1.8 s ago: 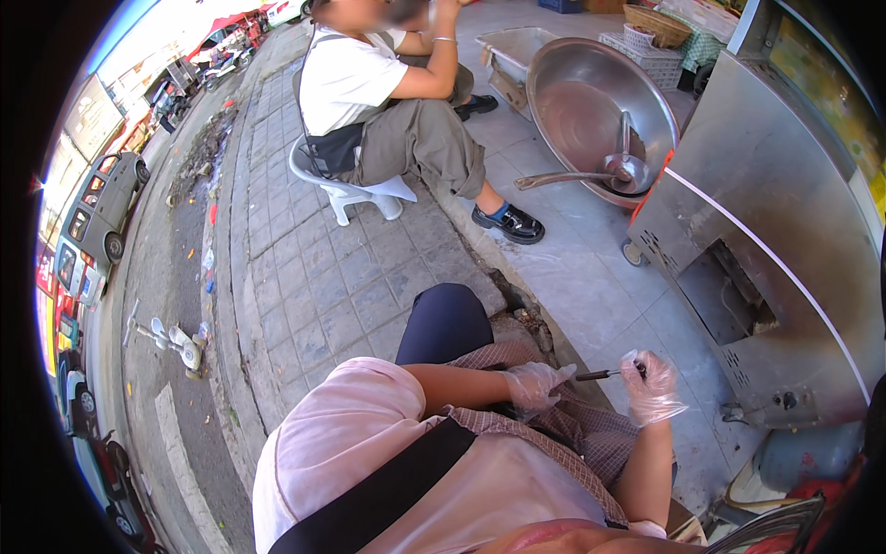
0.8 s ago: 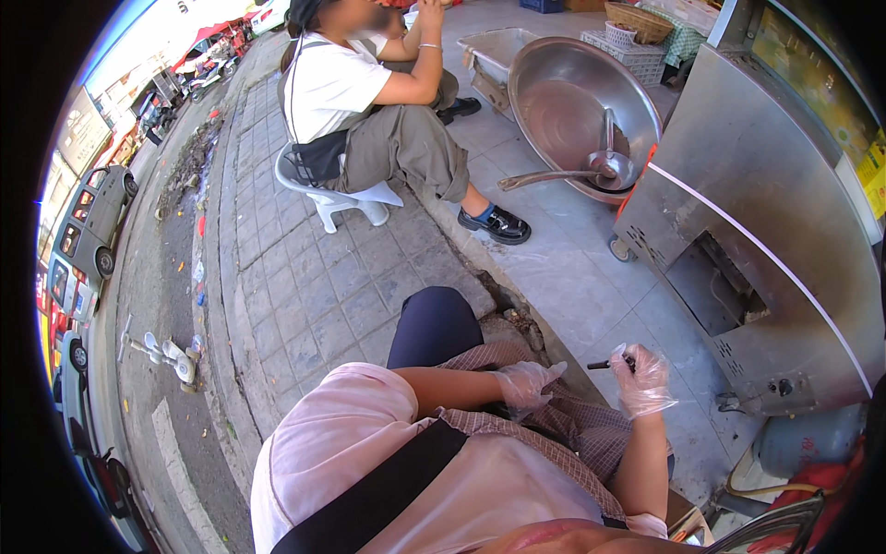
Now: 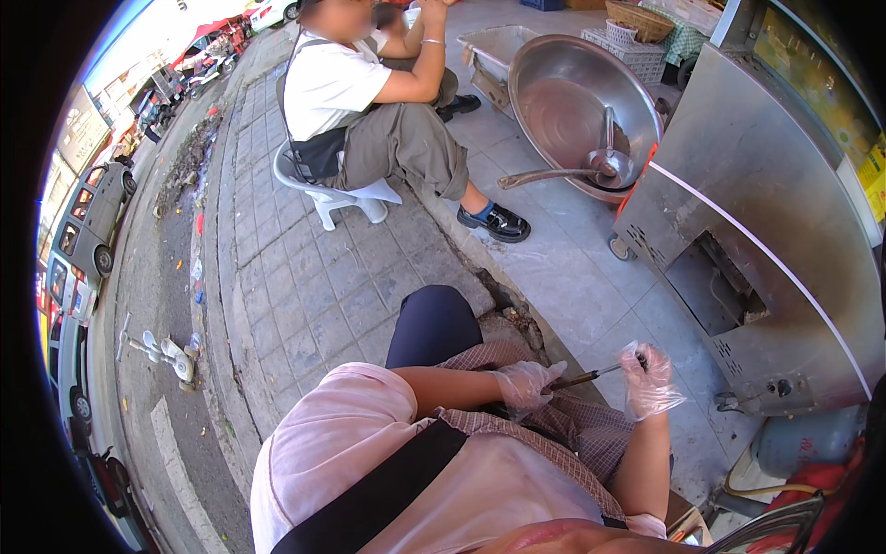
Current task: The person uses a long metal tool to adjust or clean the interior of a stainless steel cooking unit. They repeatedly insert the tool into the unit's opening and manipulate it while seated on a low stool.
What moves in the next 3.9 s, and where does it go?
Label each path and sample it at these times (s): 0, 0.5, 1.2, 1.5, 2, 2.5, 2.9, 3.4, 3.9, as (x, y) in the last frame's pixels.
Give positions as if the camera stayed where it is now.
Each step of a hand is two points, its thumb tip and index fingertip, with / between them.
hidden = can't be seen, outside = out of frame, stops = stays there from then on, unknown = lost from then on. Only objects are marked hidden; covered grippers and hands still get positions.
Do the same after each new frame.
long gas lighter with gold and black handle: (592, 375) (587, 377) (594, 371) (589, 379) (586, 380) (591, 379) (595, 379) (591, 359) (579, 359)
left hand: (548, 396)/(560, 359) (549, 395)/(561, 358) (549, 394)/(561, 358) (548, 395)/(561, 359) (543, 394)/(559, 359) (544, 394)/(561, 361) (542, 393)/(560, 357) (532, 391)/(552, 363) (530, 388)/(552, 359)
right hand: (622, 356)/(624, 358) (623, 354)/(625, 363) (621, 353)/(625, 359) (620, 356)/(621, 363) (625, 353)/(626, 364) (635, 350)/(636, 362) (627, 356)/(629, 359) (599, 337)/(601, 335) (601, 335)/(601, 335)

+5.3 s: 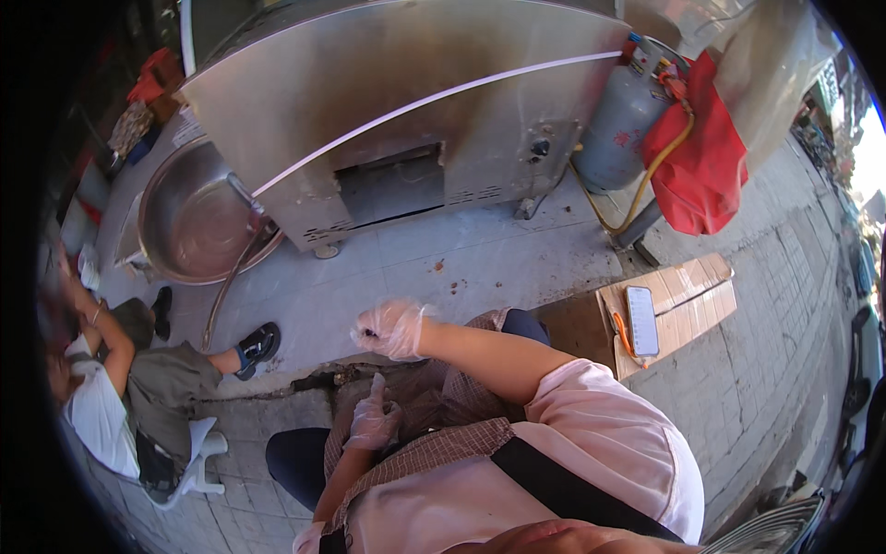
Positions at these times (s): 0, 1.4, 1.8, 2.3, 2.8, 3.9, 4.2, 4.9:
long gas lighter with gold and black handle: (374, 355) (396, 350) (398, 359) (399, 357) (397, 356) (398, 354) (394, 352) (396, 362)
left hand: (400, 409)/(379, 375) (402, 406)/(381, 370) (403, 405)/(380, 370) (403, 405)/(380, 369) (403, 405)/(380, 369) (404, 405)/(382, 369) (402, 405)/(381, 369) (405, 405)/(398, 384)
right hand: (357, 340)/(364, 331) (377, 321)/(390, 322) (378, 320)/(390, 323) (379, 319)/(390, 322) (378, 319)/(389, 321) (379, 322)/(392, 324) (377, 333)/(387, 333) (376, 323)/(387, 328)

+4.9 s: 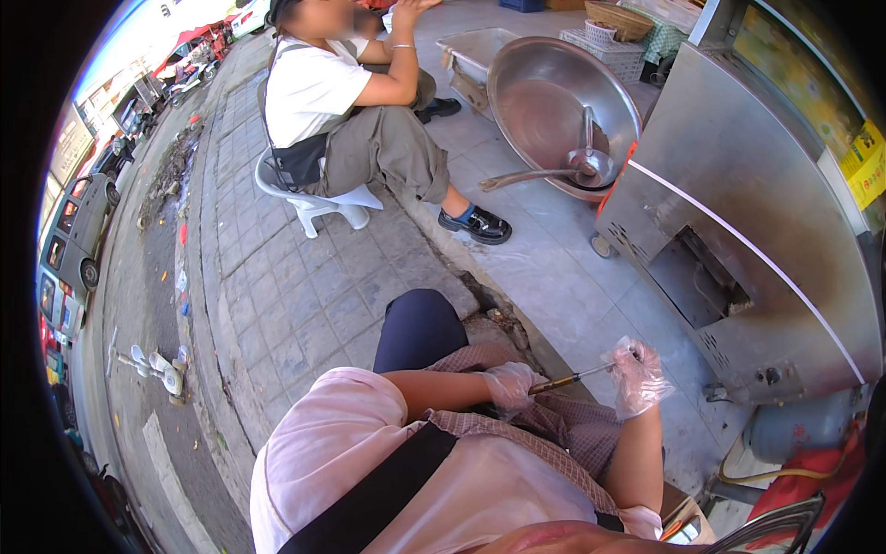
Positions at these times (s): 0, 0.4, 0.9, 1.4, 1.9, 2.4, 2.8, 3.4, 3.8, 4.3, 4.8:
long gas lighter with gold and black handle: (576, 377) (578, 374) (566, 341) (506, 303) (504, 362) (501, 380) (564, 350) (575, 315) (516, 348) stops
left hand: (530, 398)/(542, 381) (541, 396)/(526, 393) (526, 378)/(524, 382) (516, 391)/(527, 378) (533, 401)/(535, 395) (544, 396)/(543, 390) (542, 369)/(552, 348) (540, 373)/(548, 346) (546, 379)/(553, 341) stops
right hand: (615, 348)/(615, 360) (622, 341)/(620, 351) (589, 328)/(591, 315) (521, 346)/(530, 343) (530, 389)/(541, 382) (531, 392)/(542, 386) (549, 382)/(561, 381) (558, 359)/(565, 366) (546, 385)/(552, 383) stops

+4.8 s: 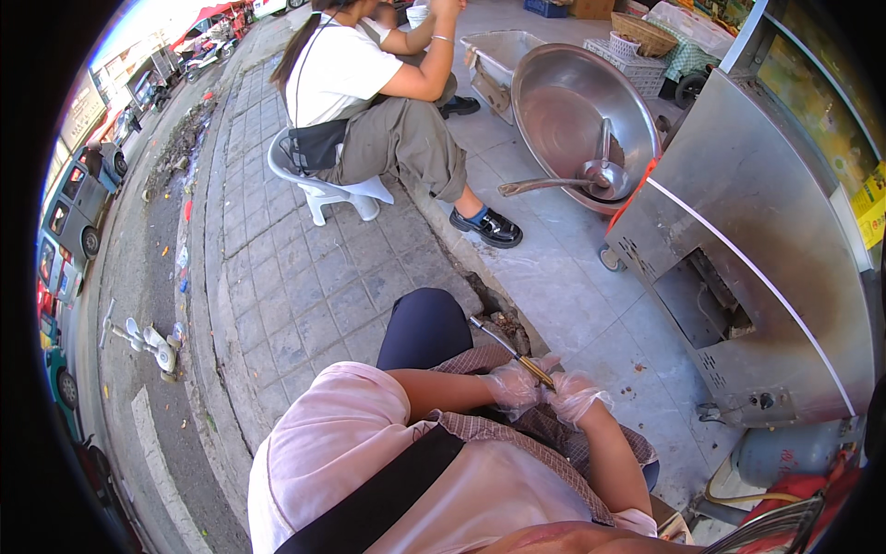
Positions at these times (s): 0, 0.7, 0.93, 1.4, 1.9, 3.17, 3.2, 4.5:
long gas lighter with gold and black handle: (519, 357) (520, 358) (521, 358) (535, 349) (543, 346) (564, 322) (563, 321) (542, 345)
left hand: (546, 389)/(558, 355) (544, 391)/(555, 356) (542, 390)/(554, 355) (553, 362)/(558, 340) (530, 310)/(539, 314) (546, 397)/(551, 383) stops
right hand: (545, 391)/(552, 391) (543, 392)/(549, 391) (547, 391)/(556, 390) (554, 391)/(566, 388) (574, 387)/(584, 385) (601, 369)/(591, 377) (600, 369)/(591, 377) (578, 382)/(583, 387)

